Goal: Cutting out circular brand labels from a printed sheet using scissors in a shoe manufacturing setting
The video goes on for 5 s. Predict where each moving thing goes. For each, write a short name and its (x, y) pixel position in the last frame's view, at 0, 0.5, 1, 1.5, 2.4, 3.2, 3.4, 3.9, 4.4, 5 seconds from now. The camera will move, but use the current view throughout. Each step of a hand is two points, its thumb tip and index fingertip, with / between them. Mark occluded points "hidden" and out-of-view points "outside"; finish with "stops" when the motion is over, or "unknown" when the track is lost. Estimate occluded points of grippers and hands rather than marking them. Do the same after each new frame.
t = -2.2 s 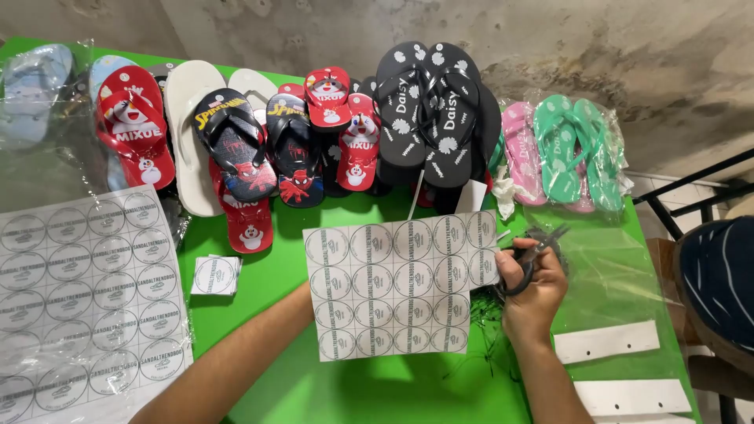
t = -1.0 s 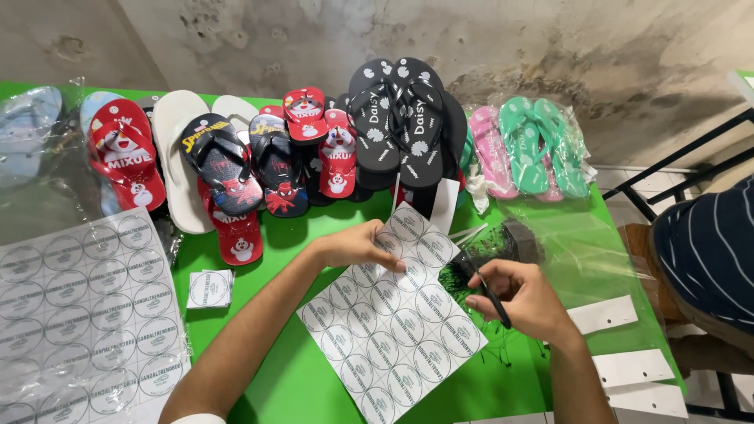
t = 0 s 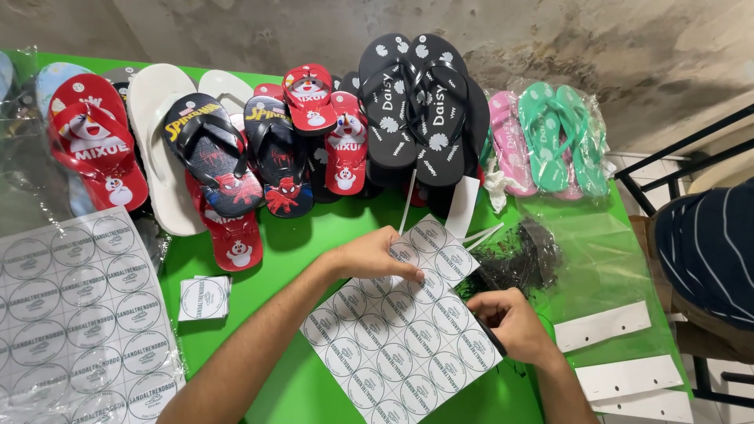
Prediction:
left hand: (423, 277)/(408, 258) (424, 277)/(402, 273) (421, 277)/(401, 256) (424, 279)/(400, 265) (422, 279)/(403, 255) (424, 280)/(399, 264) (423, 280)/(402, 262) (425, 282)/(394, 266) (426, 282)/(395, 273) (426, 282)/(397, 277)

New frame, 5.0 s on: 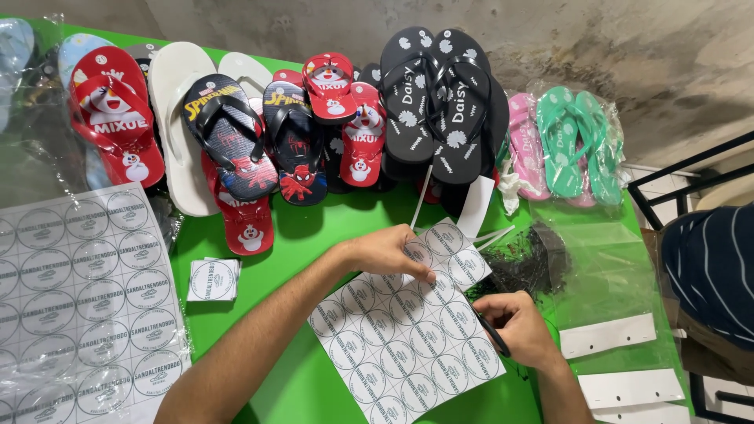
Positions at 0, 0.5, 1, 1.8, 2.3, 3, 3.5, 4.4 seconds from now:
left hand: (436, 280)/(407, 272) (436, 281)/(414, 281) (437, 282)/(414, 283) stops

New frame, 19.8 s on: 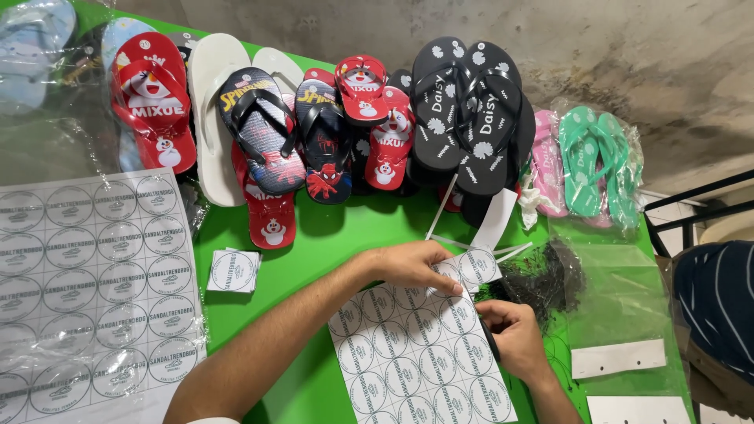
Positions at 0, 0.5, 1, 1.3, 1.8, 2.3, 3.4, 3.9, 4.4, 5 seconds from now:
left hand: (459, 294)/(455, 295) (461, 285)/(437, 289) (461, 285)/(437, 292) (461, 283)/(440, 292) (461, 284)/(445, 296) (462, 285)/(438, 294) (461, 282)/(444, 297) (461, 283)/(436, 291) stops

